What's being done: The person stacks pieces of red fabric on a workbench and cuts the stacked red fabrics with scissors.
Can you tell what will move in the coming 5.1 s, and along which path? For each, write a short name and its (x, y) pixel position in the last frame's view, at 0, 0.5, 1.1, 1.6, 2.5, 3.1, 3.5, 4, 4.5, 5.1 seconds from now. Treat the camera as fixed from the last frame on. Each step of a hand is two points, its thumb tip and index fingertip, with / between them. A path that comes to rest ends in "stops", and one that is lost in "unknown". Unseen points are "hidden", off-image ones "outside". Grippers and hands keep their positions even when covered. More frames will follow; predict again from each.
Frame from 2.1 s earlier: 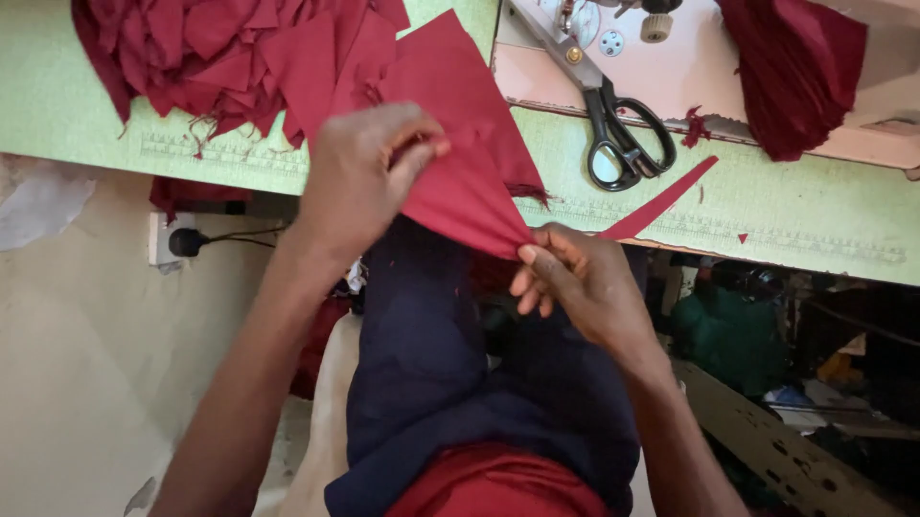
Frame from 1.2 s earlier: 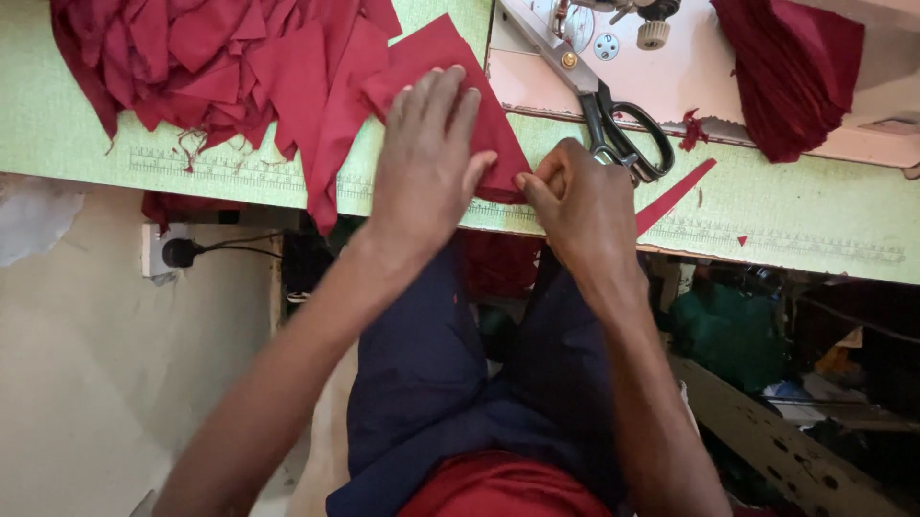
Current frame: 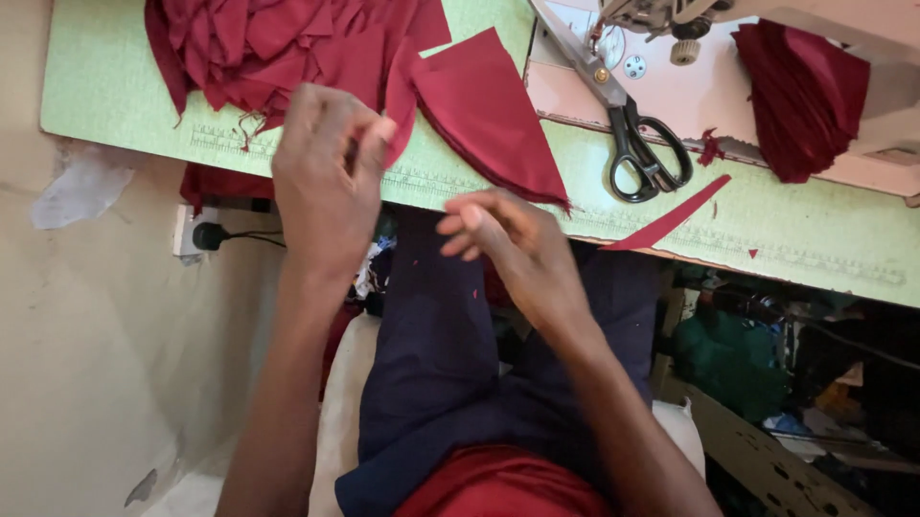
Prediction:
black-handled scissors: (618, 103) (618, 103) (618, 103) (618, 103) (618, 103) (618, 103) (618, 103) (592, 132) (589, 323) (588, 272)
red fabric piece: (398, 103) (482, 254) (499, 220) (478, 232) (499, 129) (493, 111) (487, 105) hidden hidden hidden
left hand: (387, 114)/(371, 132) (438, 207)/(432, 185) (494, 170)/(489, 160) (472, 180)/(471, 175) (486, 68)/(482, 47) (525, 168)/(518, 105) (521, 155)/(520, 114) (540, 235)/(544, 196) (526, 204)/(528, 189) (509, 204)/(516, 199)
right hand: (465, 210)/(444, 211) (454, 246)/(453, 236) (491, 271)/(498, 254) (511, 299)/(516, 315) (556, 183)/(565, 212) (576, 186)/(593, 181) (555, 215)/(559, 183) (584, 199)/(612, 175) (567, 383)/(587, 381) (569, 344)/(616, 312)

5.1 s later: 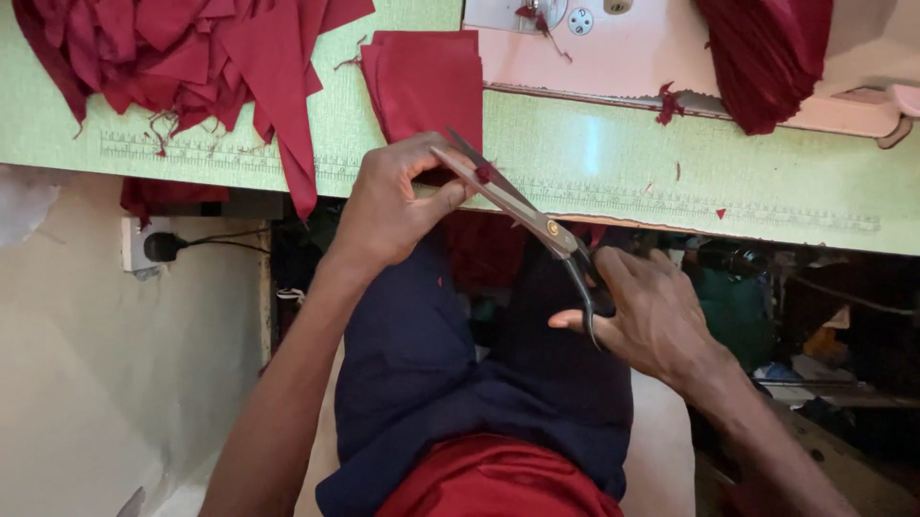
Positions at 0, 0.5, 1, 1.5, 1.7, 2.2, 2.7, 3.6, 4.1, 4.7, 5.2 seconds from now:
black-handled scissors: (566, 247) (596, 270) (556, 321) (537, 343) (524, 335) (501, 304) (493, 289) (486, 287) (480, 278) (474, 289) (465, 284)
stack of red fabric pieces: (427, 95) (430, 101) (398, 143) (401, 163) (392, 161) (385, 160) (376, 162) (384, 168) (380, 170) (388, 186) (384, 180)
left hand: (474, 185)/(480, 180) (476, 188)/(474, 174) (403, 224)/(394, 207) (428, 238)/(430, 216) (420, 211)/(426, 195) (431, 212)/(426, 201) (430, 213)/(427, 204) (430, 209)/(432, 201) (448, 213)/(437, 213) (416, 196)/(420, 196) (407, 197)/(418, 207)
right hand: (554, 323)/(599, 285) (584, 330)/(595, 351) (570, 372)/(590, 420) (570, 398)/(562, 418) (554, 392)/(555, 408) (519, 370)/(527, 369) (505, 350)/(529, 353) (492, 343)/(519, 347) (484, 342)/(500, 325) (483, 352)/(499, 357) (479, 347)/(485, 340)

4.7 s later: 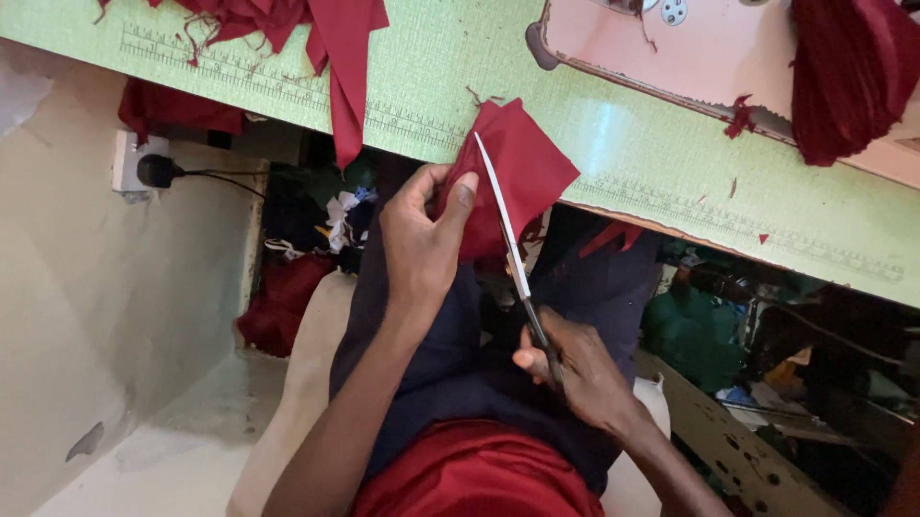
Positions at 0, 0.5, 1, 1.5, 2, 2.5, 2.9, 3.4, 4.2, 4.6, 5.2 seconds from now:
black-handled scissors: (522, 290) (517, 283) (509, 271) (505, 261) (574, 93) outside outside outside outside outside outside
stack of red fabric pieces: (506, 175) (502, 173) (502, 172) (504, 179) (466, 199) (592, 193) (709, 185) (900, 102) (868, 98) (858, 97) (858, 97)
left hand: (477, 180)/(476, 180) (468, 180)/(473, 191) (475, 180)/(479, 182) (474, 193)/(476, 193) (476, 175)/(481, 177) (601, 148)/(585, 114) (705, 160)/(721, 108) (891, 60)/(897, 12) (818, 93)/(875, 69) (797, 152)/(857, 84) (298, 26)/(294, 10)
right hand: (512, 353)/(522, 359) (516, 350)/(510, 340) (491, 334)/(509, 341) (482, 314)/(504, 329) (550, 153)/(600, 156) (590, 210)/(601, 193) (680, 214)/(675, 212) outside/(902, 133) (856, 138)/(883, 113) (914, 198)/outside (529, 35)/outside

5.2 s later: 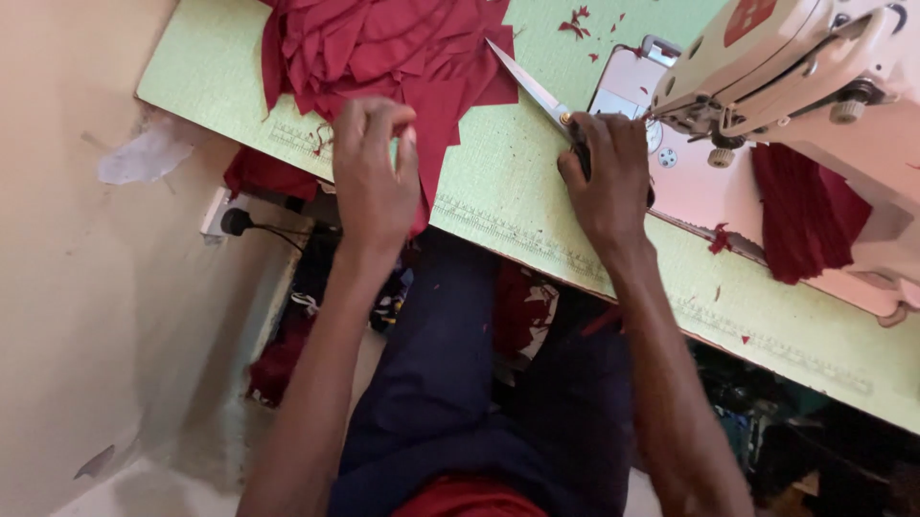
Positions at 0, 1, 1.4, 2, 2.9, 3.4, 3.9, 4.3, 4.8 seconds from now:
black-handled scissors: (578, 132) (767, 309) stops
red fabric piece: (428, 144) (500, 207) (550, 233) (556, 233) (533, 215) (542, 215) (552, 213) (552, 213) (529, 196)
red fabric piece: hidden hidden hidden hidden hidden hidden hidden (474, 122) (458, 171)
left hand: (408, 129)/(411, 119) (481, 201)/(478, 194) (539, 189)/(547, 184) (555, 204)/(544, 150) (524, 160)/(531, 132) (567, 242)/(556, 162) (544, 201)/(544, 144) (444, 125)/(441, 128) (469, 139)/(442, 159)
right hand: (566, 155)/(582, 117) (508, 251)/(534, 224) (550, 261)/(553, 262) (579, 284)/(592, 311) (562, 269)/(582, 291) (582, 272)/(606, 278) (566, 326)/(586, 278) (560, 298)/(593, 259) (520, 276)/(548, 224)

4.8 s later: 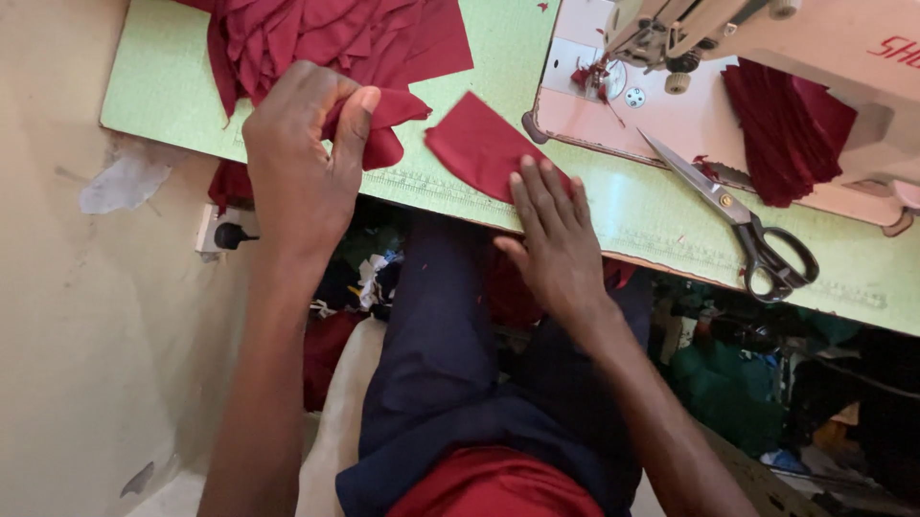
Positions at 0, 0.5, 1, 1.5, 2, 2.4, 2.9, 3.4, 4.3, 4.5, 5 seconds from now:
red fabric piece: (482, 148) (504, 155) (504, 155) (504, 155) (504, 155) (504, 155) hidden hidden hidden hidden hidden
red fabric piece: (377, 122) (497, 189) (516, 282) (491, 250) (498, 243) (514, 172) (508, 165) (500, 160) (490, 155) stops
left hand: (373, 84)/(361, 115) (480, 187)/(466, 183) (530, 307)/(535, 248) (450, 208)/(453, 226) (482, 202)/(482, 199) (483, 131)/(486, 126) (479, 131)/(467, 124) (530, 197)/(498, 126) (374, 101)/(376, 74) (372, 79)/(363, 78) (324, 54)/(334, 60)
right hand: (493, 234)/(507, 174) (557, 183)/(495, 203) (498, 256)/(509, 245) (541, 306)/(548, 293) (536, 296)/(534, 311) (559, 215)/(559, 232) (547, 208)/(564, 223) (547, 217)/(572, 227) (536, 275)/(542, 220) (537, 271)/(547, 218) (528, 253)/(536, 210)

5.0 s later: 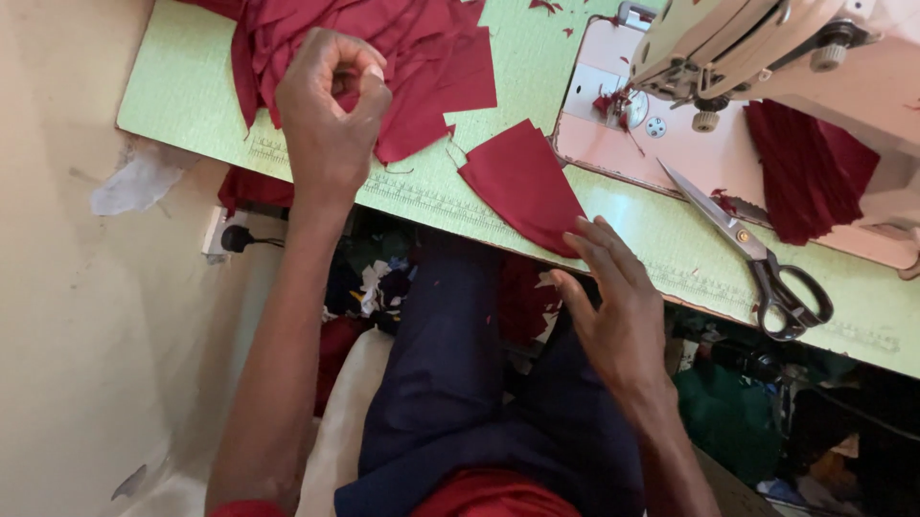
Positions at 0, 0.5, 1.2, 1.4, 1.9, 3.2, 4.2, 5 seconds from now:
red fabric piece: (400, 101) (418, 78) (537, 247) (543, 237) (579, 188) (554, 171) stops
red fabric piece: hidden hidden hidden hidden hidden hidden (422, 96) (544, 266)
left hand: (372, 74)/(381, 80) (395, 97)/(399, 101) (484, 202)/(484, 211) (507, 211)/(502, 209) (525, 153)/(508, 152) (475, 130)/(468, 95) (407, 83)/(415, 67) (544, 221)/(536, 219)
right hand: (555, 278)/(566, 236) (551, 289)/(559, 251) (512, 255)/(515, 253) (548, 300)/(551, 303) (595, 246)/(593, 260) (555, 298)/(587, 238) (531, 283)/(507, 262) (548, 301)/(555, 279)

